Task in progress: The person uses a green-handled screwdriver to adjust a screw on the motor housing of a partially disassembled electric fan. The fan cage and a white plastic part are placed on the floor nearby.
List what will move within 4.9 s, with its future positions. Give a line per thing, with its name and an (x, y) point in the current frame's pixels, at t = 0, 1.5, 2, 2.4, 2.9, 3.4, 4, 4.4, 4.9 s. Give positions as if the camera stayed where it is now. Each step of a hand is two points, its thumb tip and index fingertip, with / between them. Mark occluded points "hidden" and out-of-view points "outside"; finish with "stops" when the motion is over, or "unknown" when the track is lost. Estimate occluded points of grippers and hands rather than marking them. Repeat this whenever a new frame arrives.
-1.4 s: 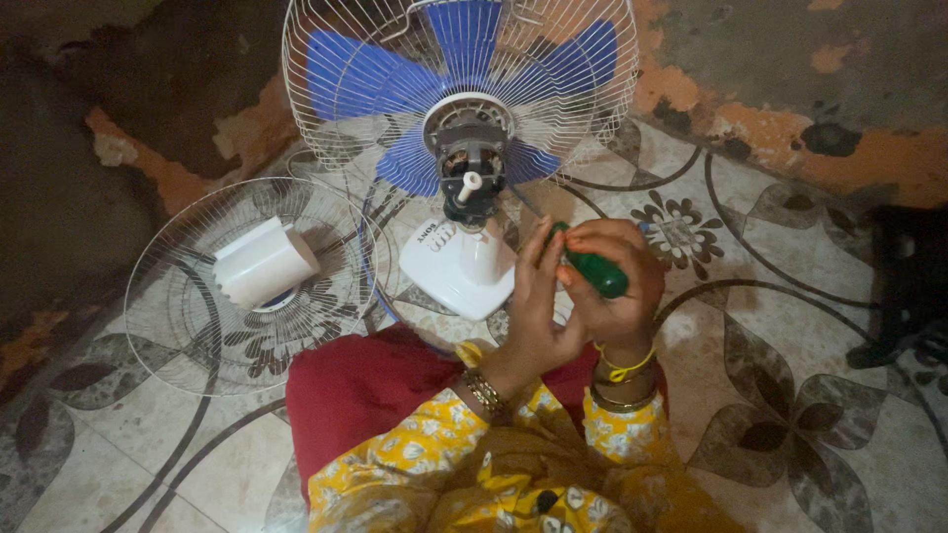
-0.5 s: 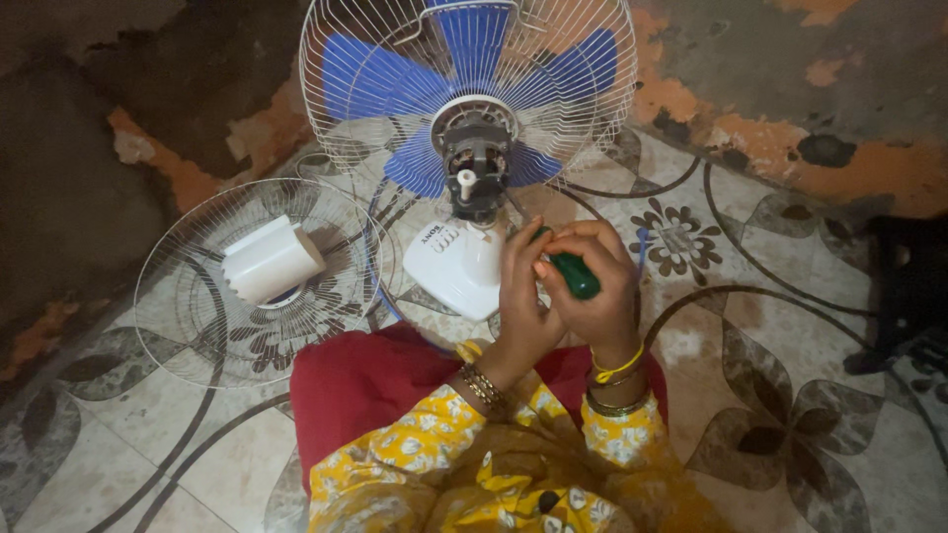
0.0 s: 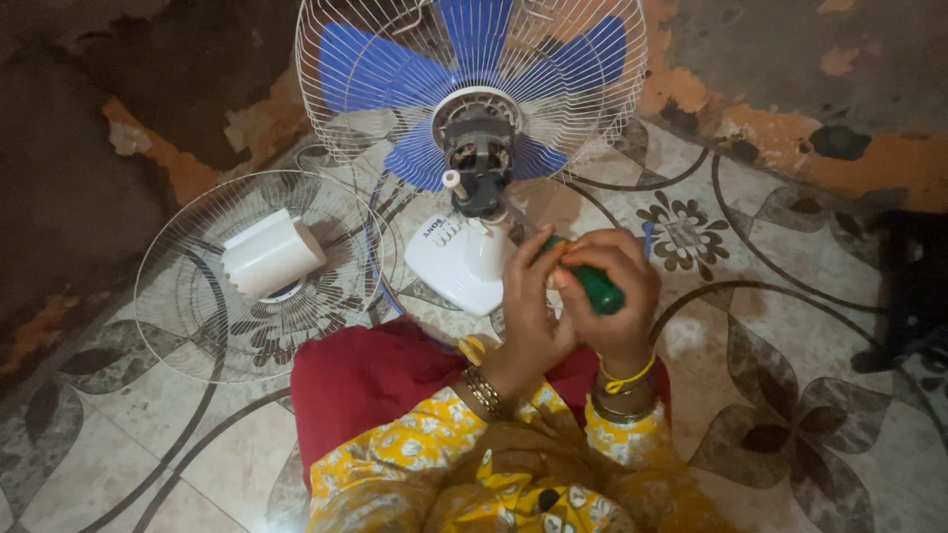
green-handled screwdriver: (563, 256) (590, 255) (592, 254) (592, 251) (574, 248) (568, 249) (567, 246) (560, 230) (558, 217)
table fan with blue blades: (478, 138) (483, 137) (482, 134) (484, 132) (483, 137) (483, 137) (481, 135) (491, 119) (491, 119)
left hand: (572, 283)/(558, 242) (511, 211)/(447, 188) (496, 208)/(454, 169) (495, 211)/(454, 169) (495, 217)/(446, 175) (500, 226)/(444, 187) (497, 228)/(447, 193) (530, 242)/(466, 215) (542, 233)/(543, 200)
right hand: (555, 267)/(571, 255) (599, 249)/(609, 252) (601, 248)/(611, 253) (606, 247)/(614, 250) (584, 240)/(598, 244) (574, 242)/(592, 245) (578, 239)/(592, 245) (548, 215)/(576, 224) (580, 229)/(615, 170)

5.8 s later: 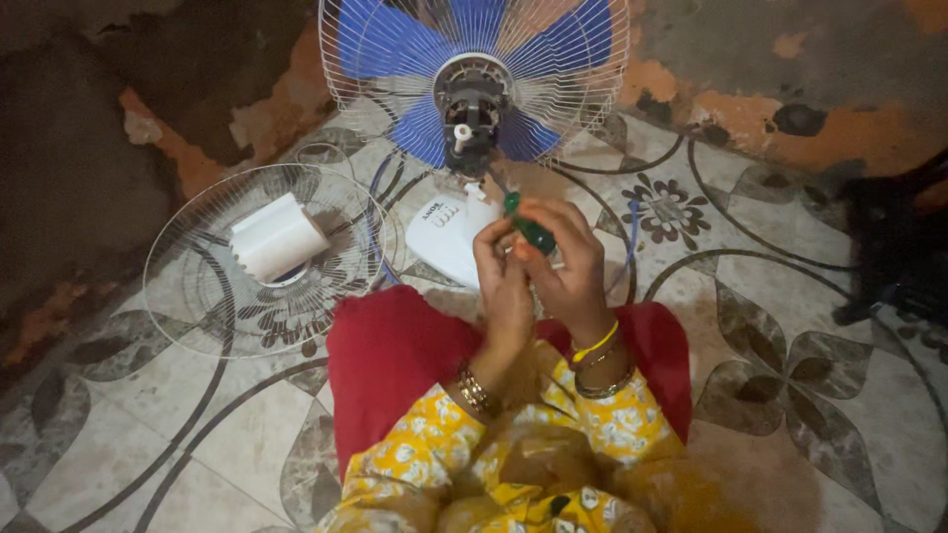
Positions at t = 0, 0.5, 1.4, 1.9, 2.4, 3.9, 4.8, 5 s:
green-handled screwdriver: (515, 212) (530, 204) (528, 215) (531, 220) (515, 222) (509, 234) (519, 225) (520, 225)
left hand: (519, 241)/(509, 221) (515, 192)/(542, 195) (507, 206)/(541, 206) (512, 213)/(558, 203) (511, 218)/(524, 216) (508, 232)/(514, 225) (517, 221)/(529, 215) (507, 226)/(526, 219)
right hand: (518, 241)/(527, 209) (542, 238)/(547, 208) (527, 255)/(543, 230) (538, 261)/(549, 240) (490, 266)/(518, 235) (498, 258)/(517, 241) (532, 241)/(512, 242) (536, 241)/(517, 244)

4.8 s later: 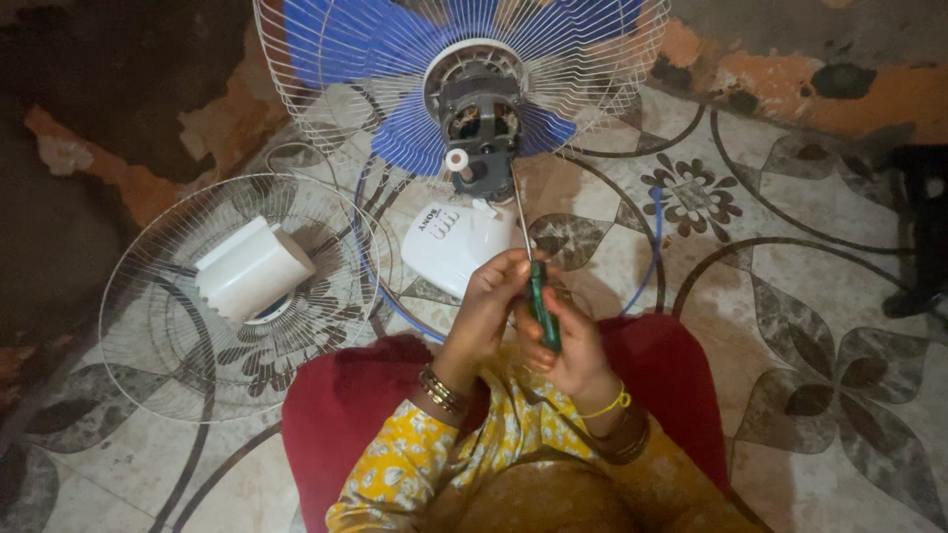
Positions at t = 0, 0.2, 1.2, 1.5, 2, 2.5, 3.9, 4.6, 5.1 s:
right hand: (552, 288)/(528, 291) (556, 286)/(534, 293) (546, 283)/(531, 294) (555, 281)/(535, 298) (545, 292)/(519, 303) (537, 310)/(531, 312) (542, 323)/(540, 338) (541, 324)/(532, 338) (539, 326)/(527, 340)

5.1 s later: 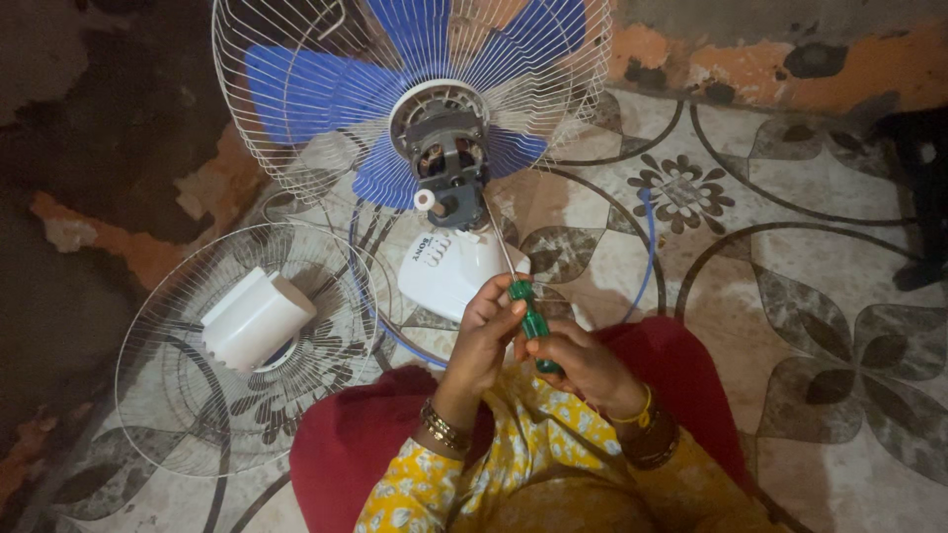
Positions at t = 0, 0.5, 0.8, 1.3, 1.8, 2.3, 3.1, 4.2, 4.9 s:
left hand: (522, 300)/(529, 281) (522, 301)/(527, 280) (519, 300)/(524, 278) (509, 292)/(513, 274) (519, 298)/(521, 273) (518, 299)/(519, 273) (517, 294)/(513, 270) (523, 301)/(530, 281) (525, 299)/(532, 285)
right hand: (533, 342)/(524, 358) (530, 343)/(522, 357) (527, 343)/(511, 352) (530, 348)/(518, 324) (533, 337)/(517, 339) (558, 310)/(523, 323) (533, 346)/(537, 360) (549, 314)/(544, 347) (552, 313)/(545, 352)

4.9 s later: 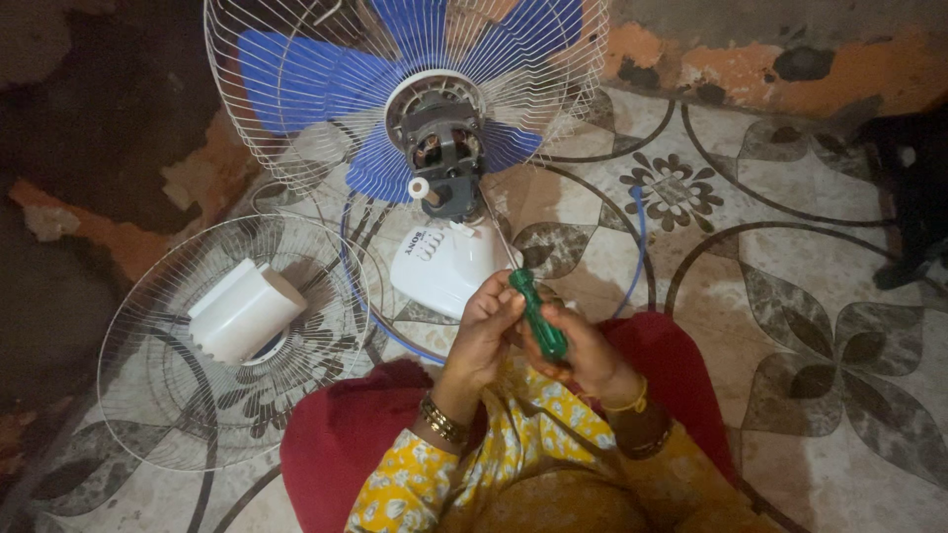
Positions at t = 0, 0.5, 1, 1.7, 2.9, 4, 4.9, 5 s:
right hand: (550, 307)/(542, 345) (556, 319)/(545, 347) (534, 331)/(523, 350) (525, 332)/(511, 333) (548, 307)/(521, 326) (514, 325)/(514, 334) (525, 324)/(516, 333) (523, 323)/(518, 330)

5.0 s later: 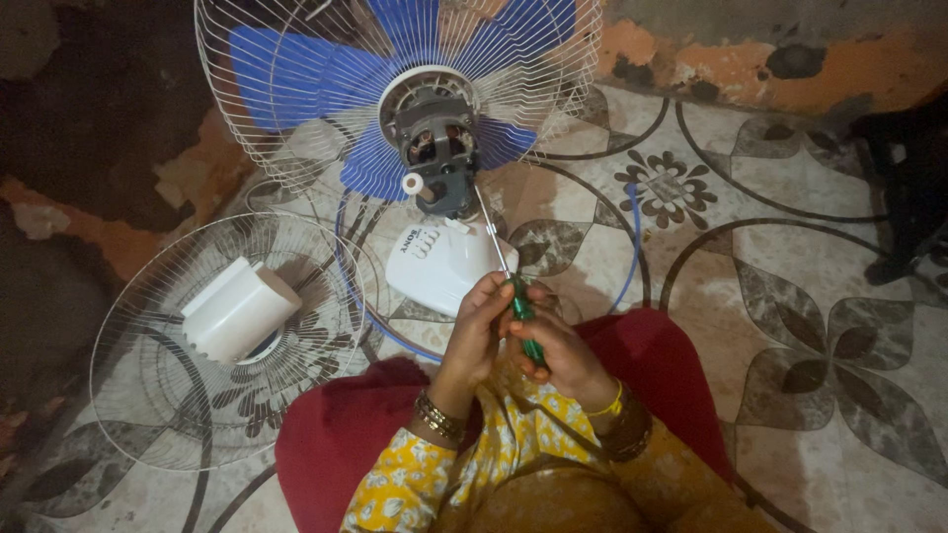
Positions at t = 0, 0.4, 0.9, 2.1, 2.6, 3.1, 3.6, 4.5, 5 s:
left hand: (508, 283)/(521, 286) (504, 283)/(522, 276) (505, 285)/(523, 278) (500, 283)/(525, 266) (501, 283)/(523, 262) (503, 281)/(519, 264) (490, 278)/(503, 261) (496, 283)/(510, 263) (508, 289)/(509, 273)
right hand: (520, 321)/(514, 327) (513, 317)/(503, 328) (516, 320)/(511, 322) (510, 340)/(500, 324) (507, 334)/(498, 325) (499, 324)/(499, 322) (514, 320)/(516, 301) (538, 308)/(513, 291) (511, 338)/(501, 315)

